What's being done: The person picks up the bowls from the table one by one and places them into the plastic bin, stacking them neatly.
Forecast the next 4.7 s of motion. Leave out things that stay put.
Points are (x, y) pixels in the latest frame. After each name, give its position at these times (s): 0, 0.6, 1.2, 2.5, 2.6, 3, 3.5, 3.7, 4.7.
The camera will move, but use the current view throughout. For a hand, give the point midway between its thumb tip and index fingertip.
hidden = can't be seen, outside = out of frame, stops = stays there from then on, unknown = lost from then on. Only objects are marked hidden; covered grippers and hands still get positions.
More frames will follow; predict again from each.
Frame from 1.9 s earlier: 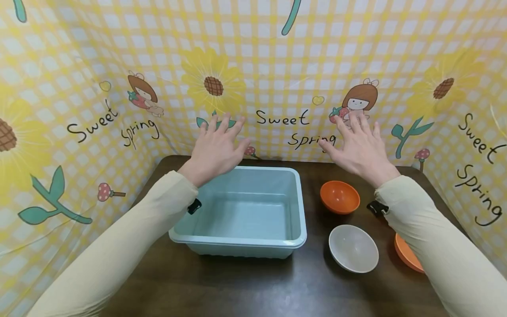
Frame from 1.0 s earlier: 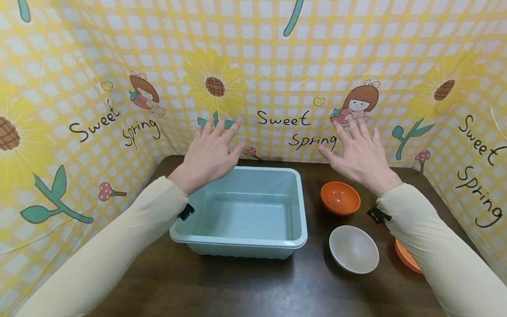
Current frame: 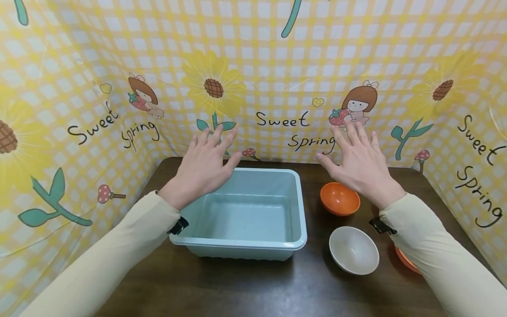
left hand: (231, 141) (229, 149) (226, 156) (191, 174) (188, 176) (183, 185) (179, 196) (178, 200) (175, 204)
right hand: (314, 141) (317, 147) (320, 156) (330, 181) (330, 182) (331, 188) (334, 198) (334, 202) (338, 221)

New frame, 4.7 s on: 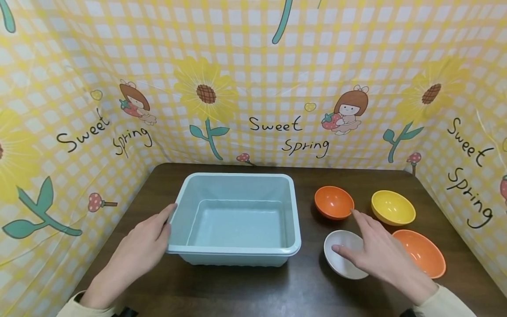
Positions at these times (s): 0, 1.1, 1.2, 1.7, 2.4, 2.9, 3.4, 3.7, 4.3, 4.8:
white plastic bowl: (348, 254) (348, 254) (348, 254) (347, 250) (347, 251) (347, 251) (348, 249) (348, 248) (351, 245) (353, 241)
right hand: (332, 225) (340, 255) (341, 255) (339, 252) (339, 251) (338, 250) (339, 248) (340, 247) (341, 244) (344, 239)

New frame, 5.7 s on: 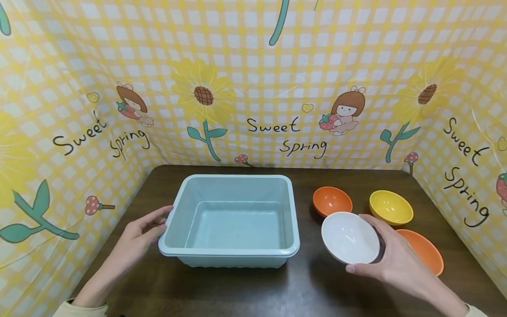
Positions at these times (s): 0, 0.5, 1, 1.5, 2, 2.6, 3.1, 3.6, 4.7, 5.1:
white plastic bowl: (350, 239) (349, 235) (348, 229) (344, 221) (335, 217) (327, 211) (317, 207) (313, 203) (294, 195) (285, 193)
right hand: (341, 238) (339, 236) (338, 228) (336, 222) (326, 216) (319, 211) (310, 208) (306, 204) (288, 195) (278, 195)

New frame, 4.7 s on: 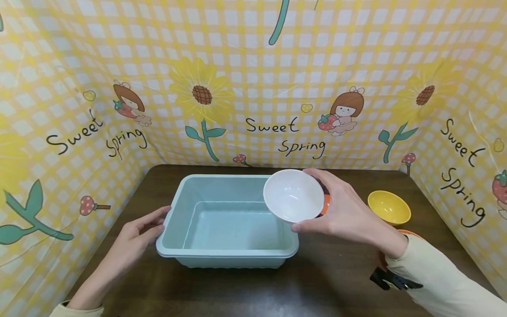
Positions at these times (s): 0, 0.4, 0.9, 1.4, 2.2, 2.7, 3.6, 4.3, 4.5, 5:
white plastic bowl: (294, 195) (285, 193) (274, 191) (264, 192) (245, 192) (236, 188) (221, 181) (214, 183) (212, 186) (208, 192)
right hand: (288, 196) (278, 195) (267, 193) (258, 194) (240, 193) (230, 189) (217, 184) (210, 185) (209, 187) (206, 192)

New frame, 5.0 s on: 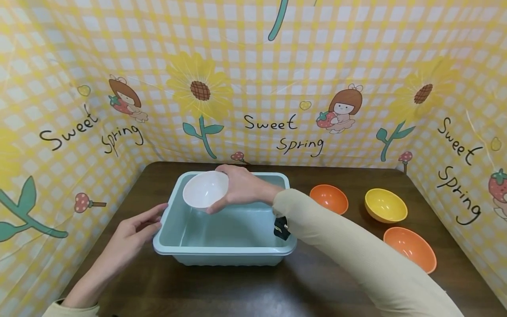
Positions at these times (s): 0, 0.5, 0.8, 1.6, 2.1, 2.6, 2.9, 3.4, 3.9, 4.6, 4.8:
white plastic bowl: (206, 189) (203, 198) (204, 201) (206, 208) (206, 212) stops
right hand: (203, 190) (201, 197) (202, 203) (206, 209) (206, 213) stops

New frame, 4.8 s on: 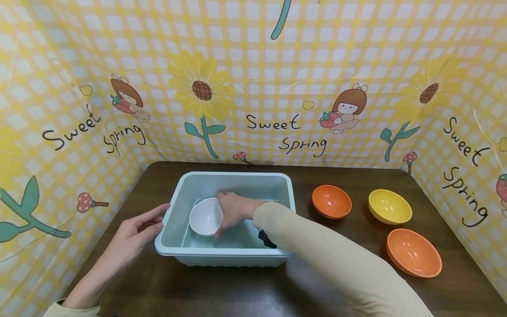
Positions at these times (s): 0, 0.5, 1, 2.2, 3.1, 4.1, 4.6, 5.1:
right hand: (208, 215) (211, 210) (212, 211) (223, 211) (237, 217) (257, 221) (267, 224) (282, 226)

